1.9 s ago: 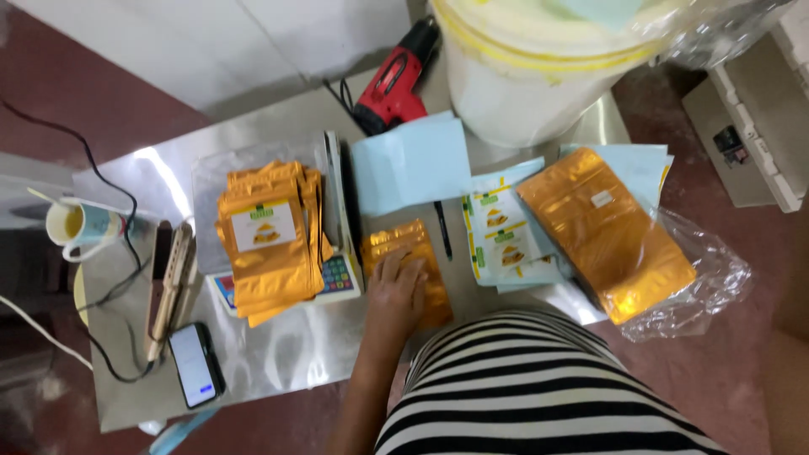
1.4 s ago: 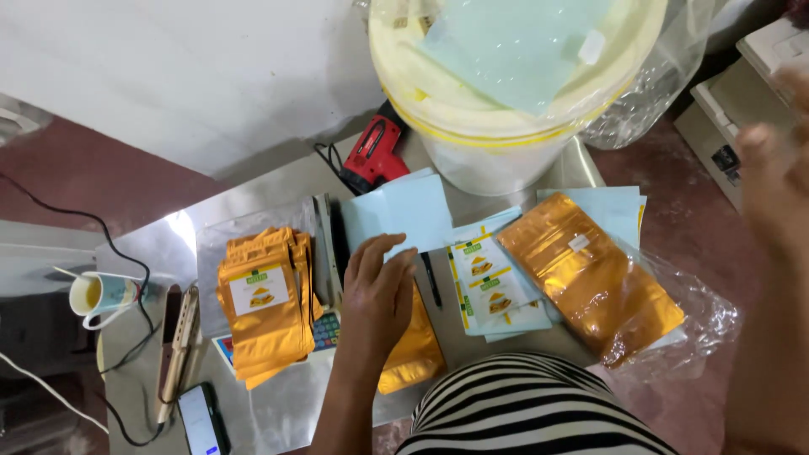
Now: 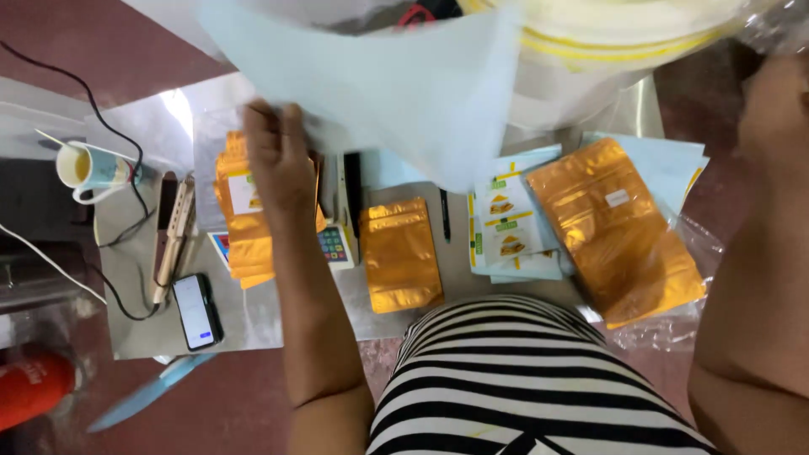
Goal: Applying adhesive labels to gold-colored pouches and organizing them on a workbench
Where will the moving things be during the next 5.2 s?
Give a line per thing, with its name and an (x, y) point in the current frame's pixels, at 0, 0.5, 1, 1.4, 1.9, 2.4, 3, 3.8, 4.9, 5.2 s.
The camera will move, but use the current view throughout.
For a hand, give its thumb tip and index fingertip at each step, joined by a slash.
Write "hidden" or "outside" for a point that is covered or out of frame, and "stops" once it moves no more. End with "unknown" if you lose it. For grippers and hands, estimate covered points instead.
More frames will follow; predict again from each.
light blue backing sheet: (386, 86) (413, 131) (420, 134) stops
single gold pouch: (401, 255) (401, 255) (401, 255) (401, 255) (400, 261) (424, 258) (447, 271) (395, 260) (437, 247) (437, 247)
left hand: (289, 104)/(287, 116) (351, 158)/(344, 145) (381, 224)/(387, 225) (384, 287)/(367, 270) (389, 287)/(371, 269) (431, 319)/(419, 317) (412, 318)/(400, 316) (367, 282)/(354, 251) (560, 195)/(564, 179) (545, 196)/(547, 184)
right hand: (788, 32)/(791, 9) (634, 189)/(623, 175) (538, 250)/(519, 246) (461, 295)/(449, 278) (428, 295)/(428, 265) (425, 257)/(417, 256) (424, 258)/(414, 247) (454, 276)/(460, 229) (709, 338)/(705, 340) (716, 351)/(713, 352)

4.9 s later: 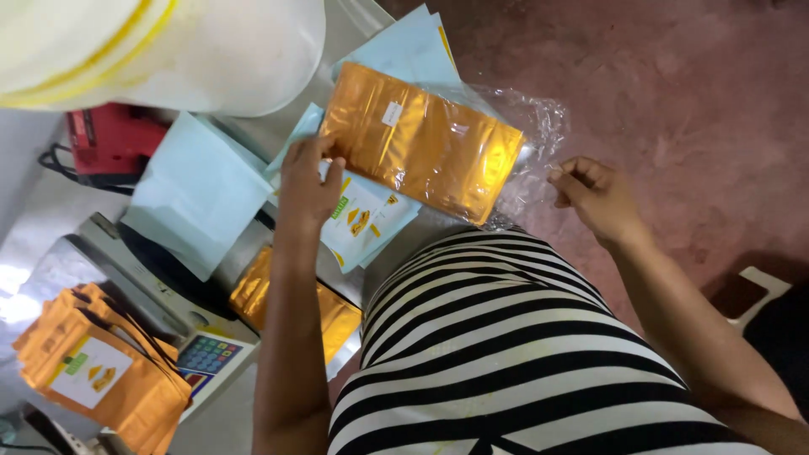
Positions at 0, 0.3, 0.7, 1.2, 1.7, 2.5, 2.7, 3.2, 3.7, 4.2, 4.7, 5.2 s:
right hand: (556, 173)/(555, 177) (567, 181)/(566, 183) (564, 153)/(562, 152) (549, 154)/(561, 157) (548, 152)/(553, 149) (548, 159)/(550, 155) (541, 162)/(536, 160) (542, 164)/(530, 164) (542, 140)/(554, 139) (572, 166)/(545, 171) (506, 161)/(511, 149) (502, 159)/(505, 149)

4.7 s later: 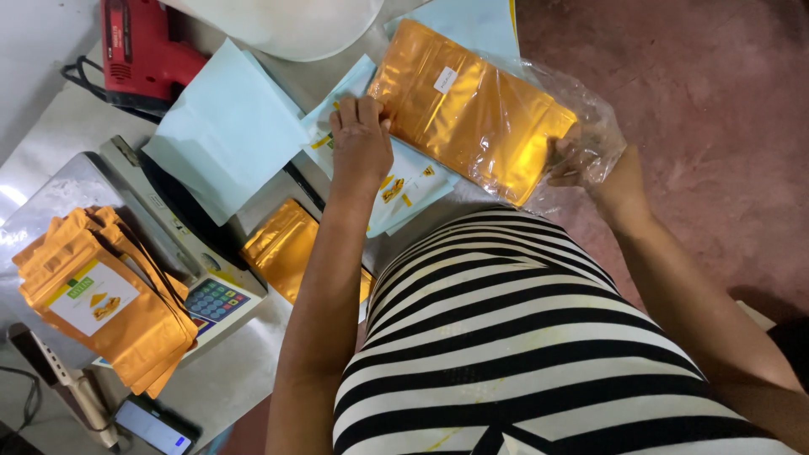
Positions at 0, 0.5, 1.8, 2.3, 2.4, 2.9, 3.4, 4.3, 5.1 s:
clear plastic bag of gold pouches: (475, 112) (479, 110) (469, 122) (435, 153) stops
bunch of unlabeled gold pouches: hidden hidden hidden outside (283, 310) (267, 261) (284, 252) (285, 254) (295, 242)
left hand: (388, 128)/(378, 118) (383, 121)/(378, 112) (406, 132)/(381, 117) (336, 302)/(361, 231) (295, 270)/(331, 233) (251, 336)/(253, 315) (192, 316)/(158, 314) (218, 317)/(229, 317) (231, 306)/(204, 298)

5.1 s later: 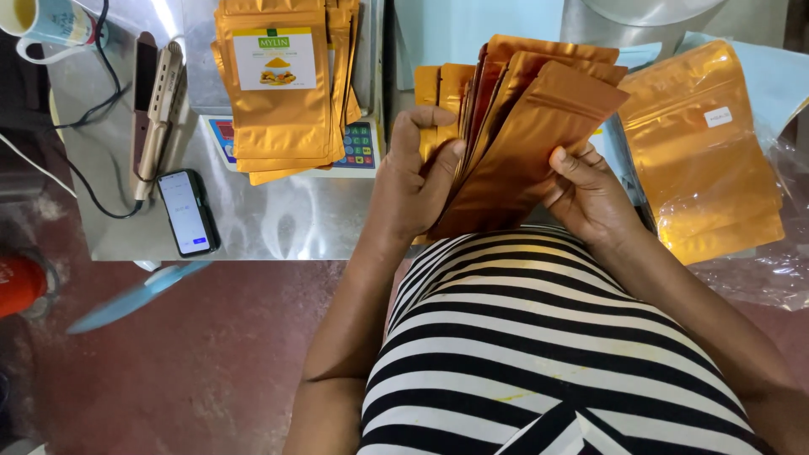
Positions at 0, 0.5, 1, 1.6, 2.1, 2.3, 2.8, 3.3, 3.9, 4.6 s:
bunch of unlabeled gold pouches: (518, 134) (518, 134) (517, 136) (514, 141) (516, 137) (517, 134) (516, 133) (518, 130) (521, 131) (562, 162)
left hand: (456, 140)/(444, 115) (465, 141)/(452, 110) (470, 155)/(450, 117) (447, 154)/(433, 106) (458, 149)/(436, 99) (458, 144)/(436, 92) (460, 143)/(435, 89) (458, 140)/(442, 91) (476, 147)/(445, 92) (523, 194)/(533, 134)
right hand: (554, 153)/(555, 135) (553, 150)/(556, 133) (549, 150)/(551, 134) (551, 155)/(552, 136) (550, 149)/(551, 131) (551, 148)/(553, 133) (548, 146)/(550, 126) (553, 145)/(552, 126) (554, 147)/(554, 130) (584, 185)/(594, 169)

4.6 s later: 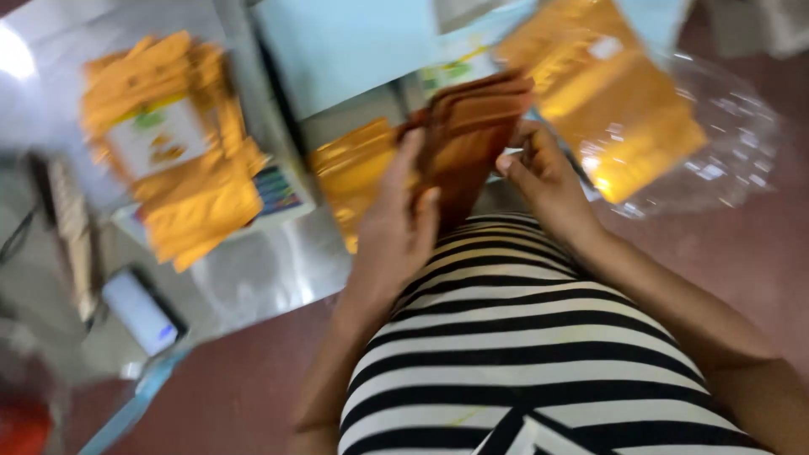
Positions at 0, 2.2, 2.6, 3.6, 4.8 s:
clear plastic bag of gold pouches: (607, 99) (607, 99) (622, 84) (610, 88) (610, 88)
bunch of unlabeled gold pouches: (465, 145) (388, 123) (465, 153) (450, 223) (440, 172)
left hand: (433, 193)/(416, 134) (363, 155)/(315, 112) (421, 166)/(416, 127) (386, 260)/(398, 226) (370, 212)/(355, 195)

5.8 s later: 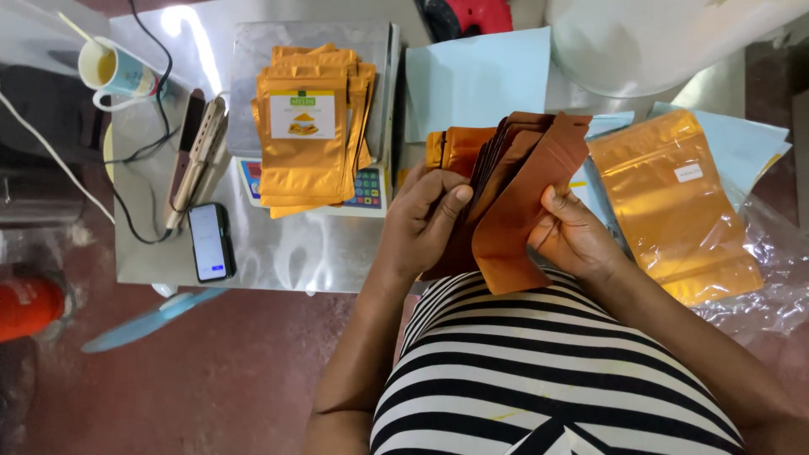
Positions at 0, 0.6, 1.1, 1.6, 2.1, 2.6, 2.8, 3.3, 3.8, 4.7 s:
bunch of unlabeled gold pouches: (512, 196) (508, 187) (504, 192) (505, 198) (507, 198) (508, 197) (510, 191) (467, 204) (458, 272) (444, 264)
left hand: (465, 185)/(468, 189) (465, 167)/(465, 180) (463, 174)/(463, 185) (461, 181)/(460, 186) (462, 179)/(464, 186) (464, 180)/(467, 182) (479, 191)/(452, 135) (448, 219)/(426, 187) (433, 268)/(453, 257) (424, 280)/(413, 229)
right hand: (541, 177)/(549, 182) (535, 170)/(551, 182) (535, 178)/(543, 179) (540, 188)/(546, 184) (543, 188)/(545, 181) (542, 186)/(546, 179) (535, 179)/(538, 169) (517, 216)/(526, 193) (466, 284)/(464, 226) (464, 272)/(458, 252)

